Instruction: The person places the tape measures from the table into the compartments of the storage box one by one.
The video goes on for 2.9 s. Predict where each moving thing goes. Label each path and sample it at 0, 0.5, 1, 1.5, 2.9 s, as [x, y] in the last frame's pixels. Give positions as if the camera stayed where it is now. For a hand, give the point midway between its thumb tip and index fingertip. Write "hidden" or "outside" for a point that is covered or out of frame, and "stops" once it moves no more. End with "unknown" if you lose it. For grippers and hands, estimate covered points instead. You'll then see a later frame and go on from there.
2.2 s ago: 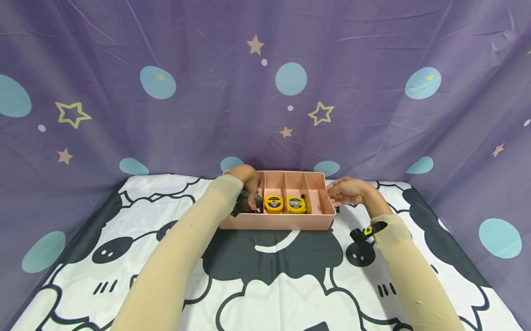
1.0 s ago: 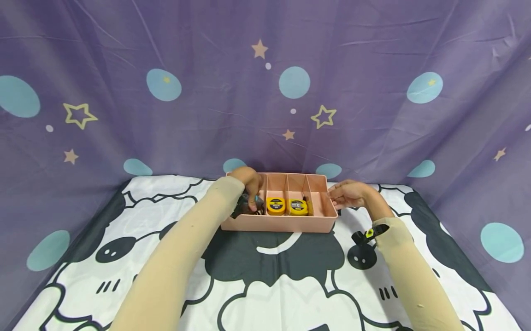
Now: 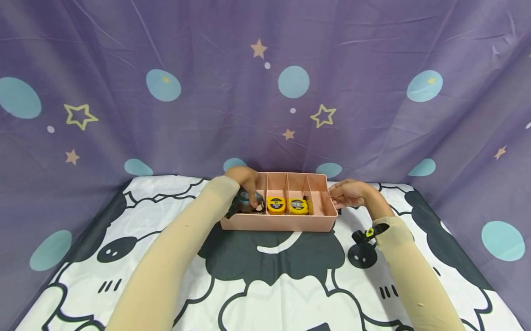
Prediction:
left hand: [250, 195] [250, 195] [249, 195] [247, 195] [249, 183]

